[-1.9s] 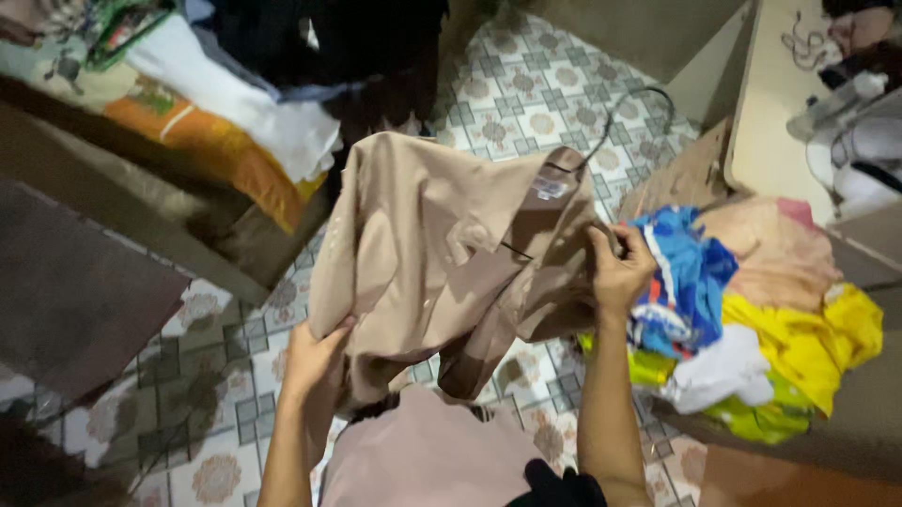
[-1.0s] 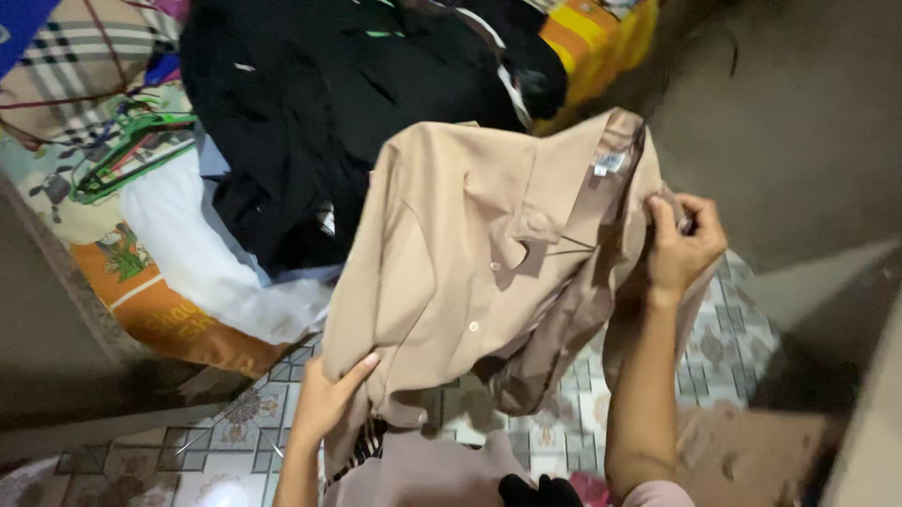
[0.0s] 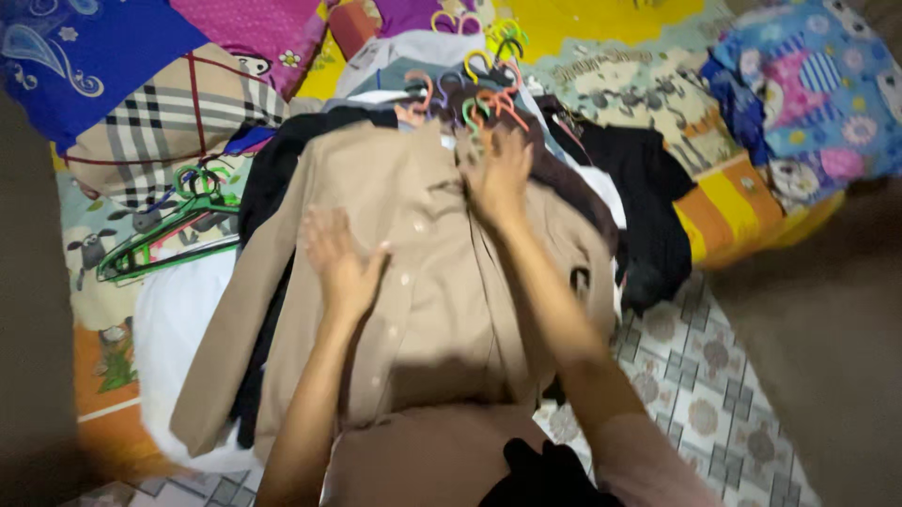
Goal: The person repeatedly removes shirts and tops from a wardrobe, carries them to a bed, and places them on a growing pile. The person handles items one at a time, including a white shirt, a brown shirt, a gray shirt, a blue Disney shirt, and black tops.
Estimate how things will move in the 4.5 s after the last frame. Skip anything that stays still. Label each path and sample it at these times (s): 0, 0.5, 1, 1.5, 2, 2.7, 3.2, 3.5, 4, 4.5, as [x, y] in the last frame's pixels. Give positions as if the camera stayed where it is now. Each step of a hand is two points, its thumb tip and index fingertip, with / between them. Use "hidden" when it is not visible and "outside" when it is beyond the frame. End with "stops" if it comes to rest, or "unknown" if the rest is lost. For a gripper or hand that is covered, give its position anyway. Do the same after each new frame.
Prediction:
tan button-up shirt on a hanger: [420, 282] [424, 257] [413, 273] [400, 279] [400, 279] hidden hidden hidden hidden hidden
left hand: [383, 250]/[334, 212] [404, 211]/[361, 181] [401, 307]/[364, 286] outside outside outside outside outside outside outside
right hand: [468, 168]/[484, 133] [433, 178]/[452, 139] [439, 173]/[457, 136] [366, 321]/[372, 282] outside outside outside outside outside unknown

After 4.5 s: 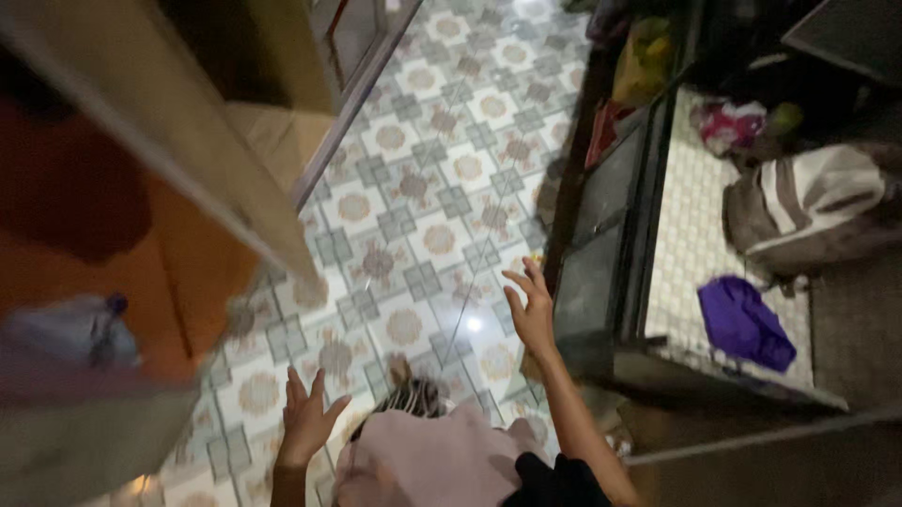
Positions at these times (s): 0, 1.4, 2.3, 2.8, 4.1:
left hand: [350, 395]/[321, 364] [403, 12]/outside outside outside outside
right hand: [508, 286]/[507, 270] outside outside outside outside

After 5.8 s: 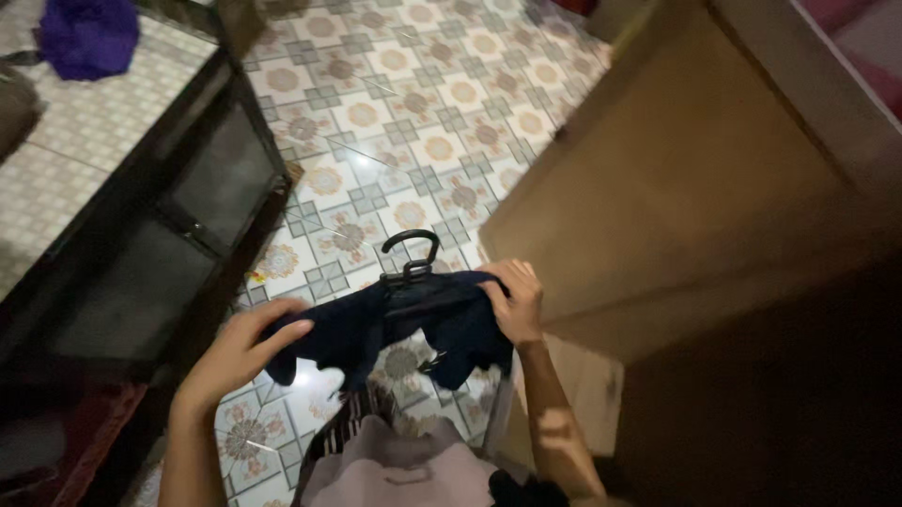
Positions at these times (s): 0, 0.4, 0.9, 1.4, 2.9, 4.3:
dark navy top on a black hanger: [395, 321] [380, 197] [393, 37] outside outside outside
left hand: [316, 330]/[320, 315] [335, 153]/[329, 155] outside outside outside outside
right hand: [478, 281]/[479, 272] [448, 104]/[458, 77] outside outside outside outside

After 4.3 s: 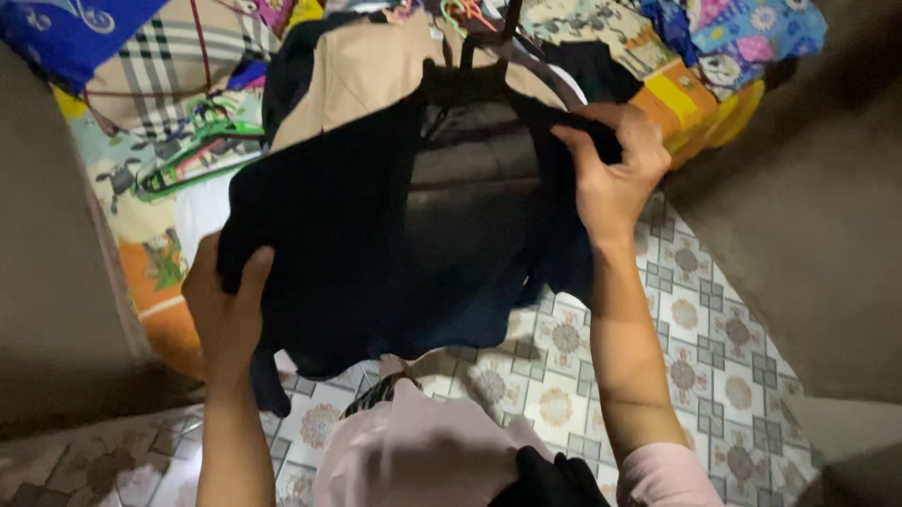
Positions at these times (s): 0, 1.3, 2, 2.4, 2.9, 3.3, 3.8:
dark navy top on a black hanger: [409, 232] [394, 211] [410, 178] [410, 178] hidden hidden hidden
left hand: [266, 250]/[243, 233] [389, 121]/[356, 93] [407, 413]/[378, 412] outside outside outside outside
right hand: [564, 127]/[581, 117] [421, 83]/[428, 49] [366, 214]/[361, 171] [240, 467]/[192, 461] outside outside outside

